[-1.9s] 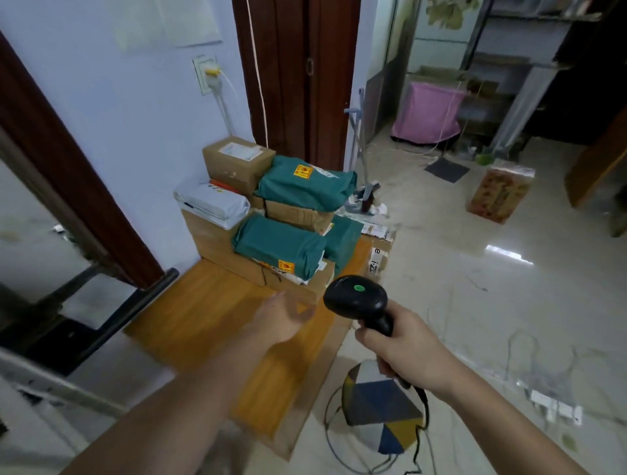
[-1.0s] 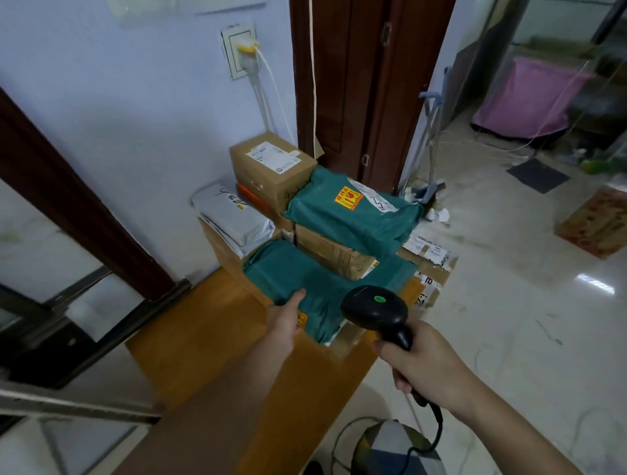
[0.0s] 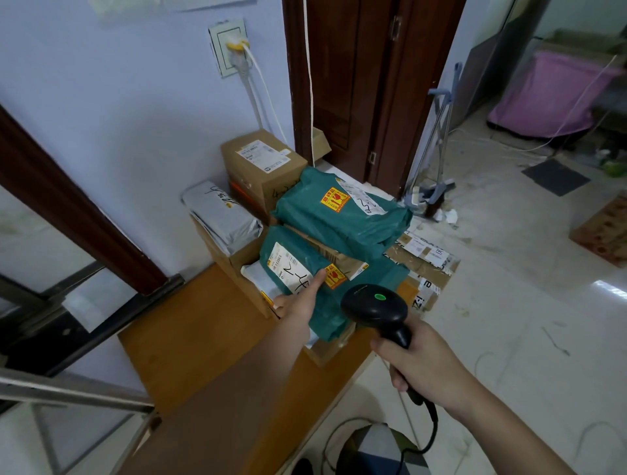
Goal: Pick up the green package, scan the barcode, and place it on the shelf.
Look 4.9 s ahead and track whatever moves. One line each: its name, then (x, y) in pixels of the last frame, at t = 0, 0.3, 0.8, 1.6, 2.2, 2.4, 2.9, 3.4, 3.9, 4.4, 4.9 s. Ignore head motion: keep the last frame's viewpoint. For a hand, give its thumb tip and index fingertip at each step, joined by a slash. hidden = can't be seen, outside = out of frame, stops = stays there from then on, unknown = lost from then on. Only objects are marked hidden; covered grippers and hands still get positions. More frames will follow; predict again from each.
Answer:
black barcode scanner: (378, 310) (379, 306) (360, 300) (328, 300) (335, 365) (324, 398) outside outside hidden hidden hidden
small green package: (307, 280) (299, 280) (295, 299) (291, 311) (294, 351) (287, 373) outside outside outside hidden hidden
left hand: (324, 265)/(289, 295) (326, 264)/(282, 290) (309, 299)/(287, 323) (309, 340)/(284, 313) (317, 392)/(286, 349) (310, 420)/(280, 373) outside outside unknown
right hand: (372, 342)/(377, 337) (373, 336)/(374, 323) (354, 331)/(358, 326) (324, 335)/(325, 336) (326, 407)/(331, 413) (315, 451)/(321, 444) outside outside unknown

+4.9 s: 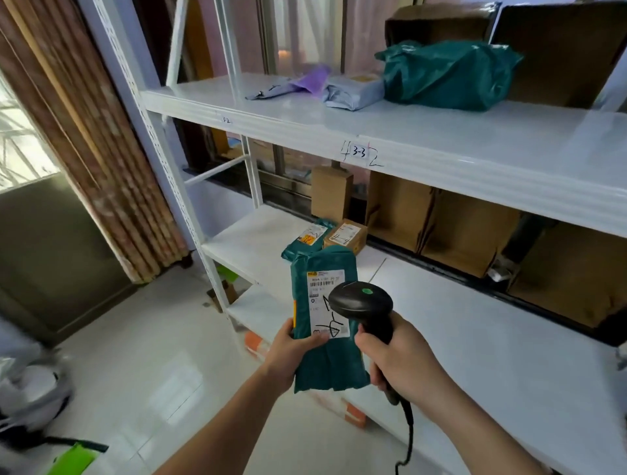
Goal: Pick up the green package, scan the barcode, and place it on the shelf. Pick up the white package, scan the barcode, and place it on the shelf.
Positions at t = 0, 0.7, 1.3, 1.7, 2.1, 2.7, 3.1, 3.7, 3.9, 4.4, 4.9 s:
black barcode scanner: (365, 306) (354, 241) (371, 248) (375, 253) (369, 259) (382, 262) (397, 265) outside hidden hidden hidden
small green package: (327, 317) (346, 274) (368, 274) (366, 282) (362, 276) (367, 266) (366, 263) (366, 263) hidden hidden hidden
left hand: (330, 340)/(315, 325) (336, 272)/(325, 268) (360, 265)/(351, 263) (357, 268)/(347, 269) (349, 309)/(359, 293) (364, 285)/(374, 273) (394, 283)/(411, 261) outside outside unknown
right hand: (358, 331)/(360, 331) (343, 258)/(343, 257) (363, 260)/(364, 259) (367, 267)/(367, 264) (361, 271)/(362, 270) (372, 274)/(373, 276) (383, 281)/(385, 278) outside unknown

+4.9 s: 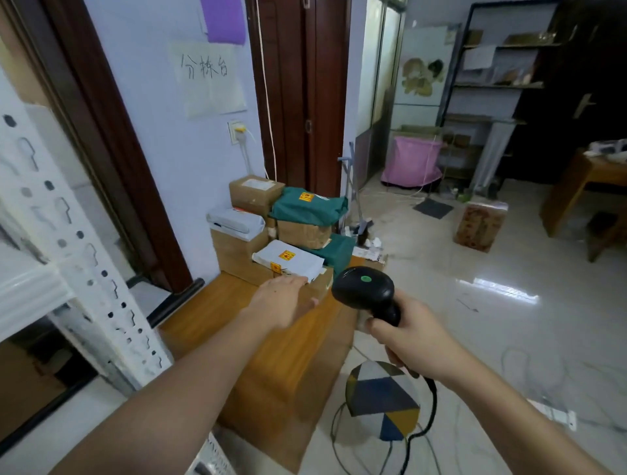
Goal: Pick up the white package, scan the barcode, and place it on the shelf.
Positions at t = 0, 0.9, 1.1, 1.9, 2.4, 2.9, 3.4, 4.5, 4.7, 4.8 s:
black barcode scanner: (367, 292) (329, 224) (330, 224) (327, 221) (323, 222) (327, 226) (320, 223) stops
flat white package: (289, 260) (289, 260) (288, 257) (288, 257) (291, 247) (293, 265) (287, 265) (302, 280) (300, 275) (298, 272)
left hand: (320, 299)/(306, 276) (305, 260)/(288, 256) (305, 257)/(283, 274) (292, 262)/(282, 275) (301, 263)/(284, 262) (295, 266)/(298, 281) (284, 270)/(274, 274) (293, 279)/(260, 292) (298, 270)/(280, 295) (296, 268)/(278, 291)
right hand: (365, 321)/(361, 301) (333, 239)/(332, 231) (333, 237)/(331, 232) (331, 232)/(330, 227) (328, 234)/(326, 228) (330, 237)/(331, 233) (323, 235)/(324, 232) stops

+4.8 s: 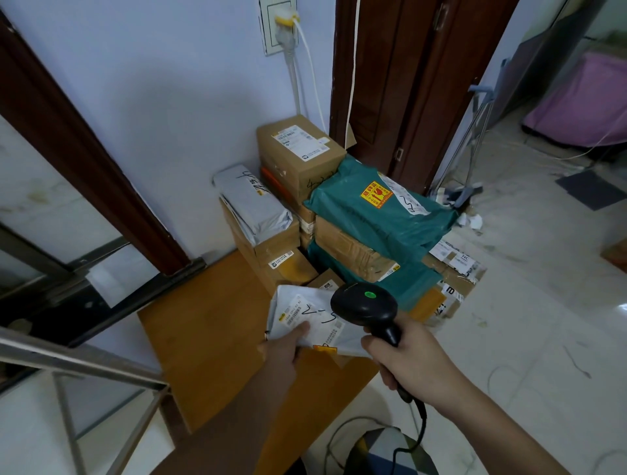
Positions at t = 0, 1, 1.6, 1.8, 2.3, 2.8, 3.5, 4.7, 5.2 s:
black barcode scanner: (368, 309) (353, 359) outside outside hidden hidden hidden hidden hidden
flat white package: (319, 320) (308, 320) (225, 432) outside outside hidden outside outside outside
left hand: (315, 323)/(284, 332) (307, 337)/(280, 314) (144, 433)/(157, 410) outside outside unknown
right hand: (364, 339)/(368, 336) (352, 396)/(352, 396) outside outside unknown

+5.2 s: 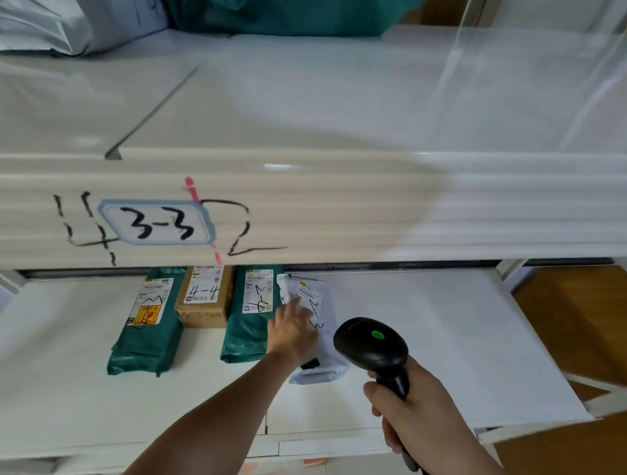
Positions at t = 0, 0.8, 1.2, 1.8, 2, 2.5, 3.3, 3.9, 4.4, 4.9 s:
black barcode scanner: (374, 349) (395, 370) (408, 385) hidden hidden hidden hidden outside outside outside
flat white package: (312, 327) (308, 309) stops
left hand: (316, 329)/(311, 310) (315, 343)/(302, 311) (323, 356)/(300, 305) outside outside unknown
right hand: (373, 388)/(371, 379) (393, 412)/(388, 396) (418, 446)/(414, 437) unknown

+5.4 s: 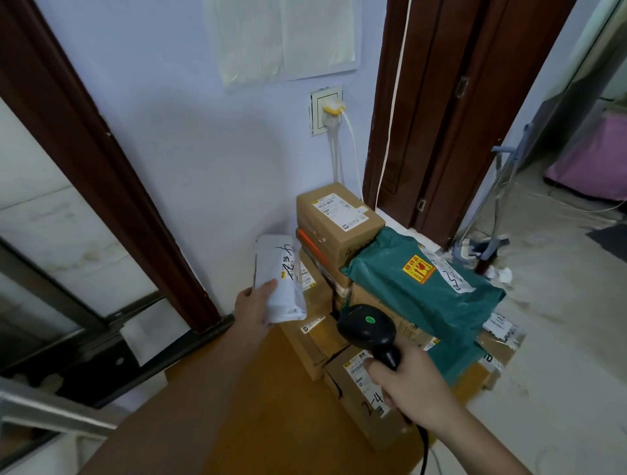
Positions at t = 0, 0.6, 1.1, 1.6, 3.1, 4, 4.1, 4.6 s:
black barcode scanner: (369, 330) (356, 361) (389, 415) outside hidden hidden hidden hidden
folded grayish-white package: (280, 277) (297, 332) (325, 349) (337, 392) outside hidden hidden hidden
left hand: (282, 283)/(268, 292) (276, 335)/(269, 320) (295, 353)/(285, 333) (309, 419)/(292, 374) outside unknown
right hand: (367, 364)/(367, 351) (357, 399)/(365, 401) (395, 461)/(392, 450) outside unknown

